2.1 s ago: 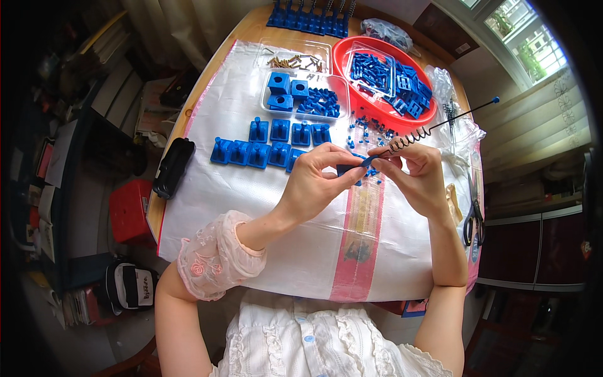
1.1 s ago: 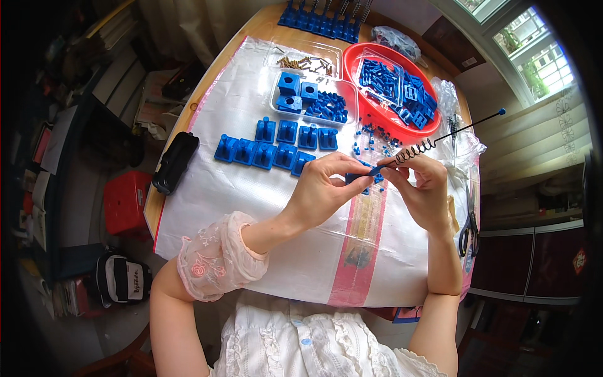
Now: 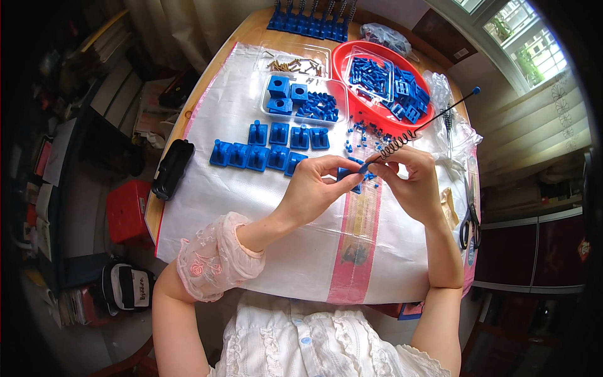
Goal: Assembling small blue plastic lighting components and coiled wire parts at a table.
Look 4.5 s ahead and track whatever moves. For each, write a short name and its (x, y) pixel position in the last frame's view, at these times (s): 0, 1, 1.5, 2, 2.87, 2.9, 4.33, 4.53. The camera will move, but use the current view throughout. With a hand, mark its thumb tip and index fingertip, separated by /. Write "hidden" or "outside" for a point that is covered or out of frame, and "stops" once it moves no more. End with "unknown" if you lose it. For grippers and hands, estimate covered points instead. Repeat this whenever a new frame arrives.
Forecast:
black coiled wire with blue tip: (415, 132) (381, 127) (380, 129) (369, 128) (374, 136) stops
left hand: (360, 177)/(363, 169) (350, 180)/(354, 172) (348, 182)/(351, 173) stops
right hand: (372, 169)/(372, 159) (367, 169)/(365, 168) (368, 169)/(365, 169) (368, 173)/(365, 172) (369, 174)/(368, 176) stops

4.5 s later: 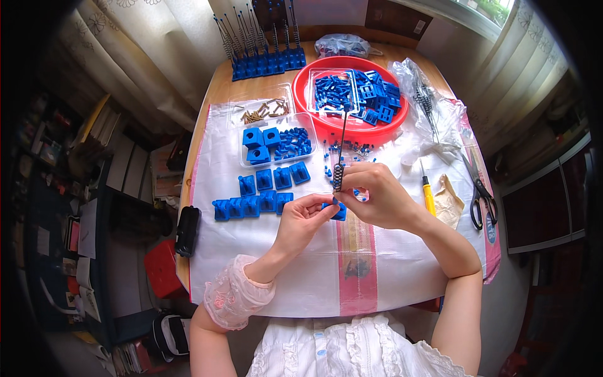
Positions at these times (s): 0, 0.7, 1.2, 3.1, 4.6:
blue plastic base with stem: (338, 209) (338, 210) (339, 210) hidden (321, 195)
black coiled wire with blue tip: (340, 158) (341, 158) (341, 157) (343, 158) (404, 186)
right hand: (343, 196)/(345, 196) (343, 196)/(346, 196) (344, 195)/(345, 196) (343, 195)/(347, 196) (352, 191)/(340, 185)

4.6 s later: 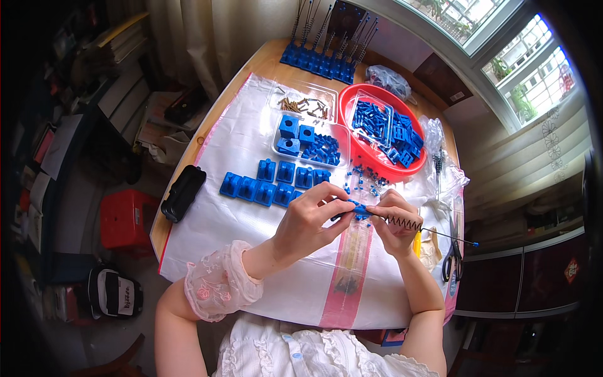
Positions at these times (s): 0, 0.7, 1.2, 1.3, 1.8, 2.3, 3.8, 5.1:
blue plastic base with stem: (347, 209) (344, 227) (343, 233) (343, 233) (342, 227) (343, 223) (342, 221) (350, 209)
black coiled wire with blue tip: (419, 227) (403, 177) (398, 177) (396, 178) (388, 184) (395, 183) (395, 192) (418, 220)
left hand: (349, 213)/(353, 206) (354, 224)/(353, 222) (348, 226)/(351, 223) (347, 225)/(350, 222) (349, 226)/(353, 221) (348, 217)/(353, 214) (347, 217)/(353, 211) (350, 214)/(351, 206)
right hand: (371, 215)/(367, 207) (364, 210)/(363, 207) (361, 216)/(360, 213) (360, 215)/(359, 213) (359, 216)/(365, 218) (361, 212)/(362, 211) (358, 213)/(361, 215) (365, 217)/(363, 210)

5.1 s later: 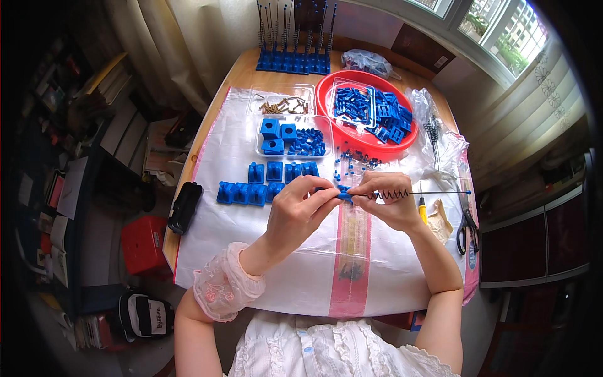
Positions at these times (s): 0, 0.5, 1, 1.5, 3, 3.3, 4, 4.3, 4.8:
blue plastic base with stem: (336, 194) (336, 195) (338, 196) (338, 198) (332, 202) stops

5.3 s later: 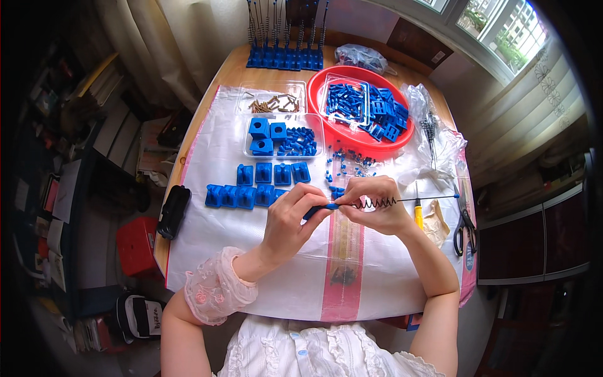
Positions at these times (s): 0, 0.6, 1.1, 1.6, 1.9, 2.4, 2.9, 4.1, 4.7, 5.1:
black coiled wire with blue tip: (396, 201) (394, 202) (393, 201) (392, 200) (392, 200) (392, 199) (392, 199) (387, 187) stops

